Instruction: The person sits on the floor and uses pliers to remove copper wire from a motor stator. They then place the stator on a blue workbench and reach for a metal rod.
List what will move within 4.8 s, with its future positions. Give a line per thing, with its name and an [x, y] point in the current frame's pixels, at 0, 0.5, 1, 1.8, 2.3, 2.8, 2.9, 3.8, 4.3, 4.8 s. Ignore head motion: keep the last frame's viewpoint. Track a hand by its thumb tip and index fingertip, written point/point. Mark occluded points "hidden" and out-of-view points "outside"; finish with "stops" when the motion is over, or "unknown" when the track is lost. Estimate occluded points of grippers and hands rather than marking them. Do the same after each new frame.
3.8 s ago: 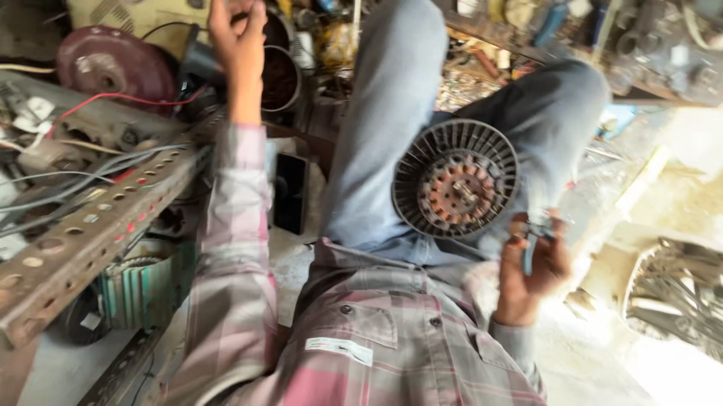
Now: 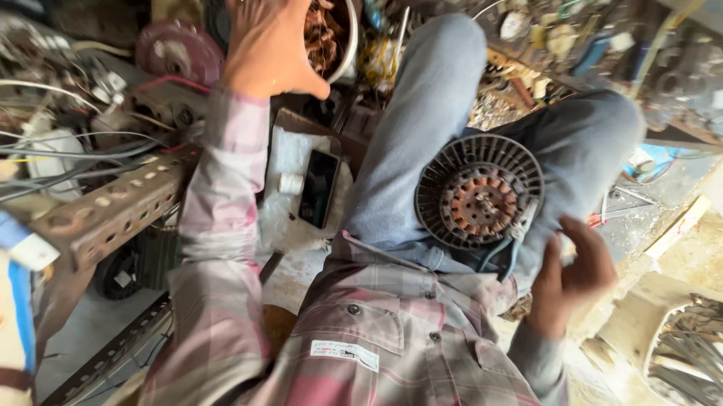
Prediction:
metal pot of copper wire scraps: hidden [610, 229] [635, 299] [536, 234] [546, 219] [539, 183] [537, 182] [545, 180] [550, 179] [538, 183]
hammer with wooden handle: hidden hidden hidden [551, 219] [551, 219] [551, 219] [551, 219] [577, 252] [602, 188] [585, 184]
right hand: [549, 234]/[564, 221] [564, 263]/[637, 202] [620, 292]/[668, 291] [537, 240]/[563, 238] [547, 227]/[562, 219] [543, 196]/[557, 190] [547, 203]/[555, 194] [588, 235]/[596, 242] [592, 203]/[592, 207] [551, 222]/[551, 227]

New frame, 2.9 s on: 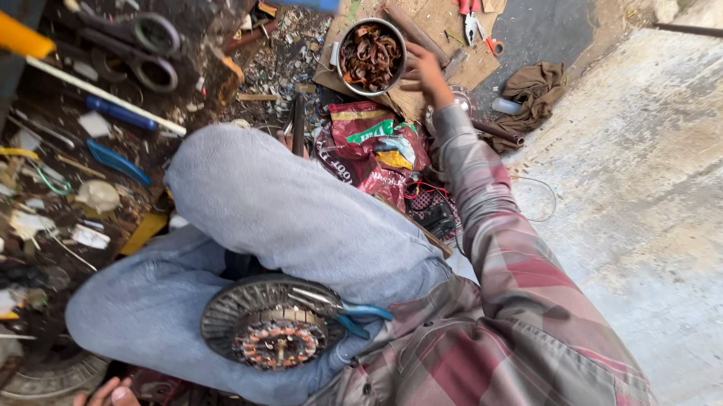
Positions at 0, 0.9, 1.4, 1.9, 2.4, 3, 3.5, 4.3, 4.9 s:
metal pot of copper wire scraps: [371, 58] [370, 52] [369, 49] [372, 57] [373, 50] [373, 45] [373, 34] stops
hammer with wooden handle: [430, 46] [480, 53] [382, 38] [372, 49] [368, 46] [372, 42] [370, 37] [366, 28] [386, 34]
left hand: [136, 374]/[93, 375] [380, 60]/[364, 35] [374, 44]/[357, 26] [367, 91]/[353, 75] [365, 98]/[353, 80] [368, 108]/[356, 89] [368, 113]/[357, 93] stops
right hand: [402, 58]/[398, 30] [464, 27]/[477, 24] [393, 73]/[397, 78] [395, 143]/[400, 147] [389, 128]/[393, 132] [396, 142]/[400, 146] [401, 155]/[404, 158] [393, 158]/[395, 160] [392, 135]/[394, 138]

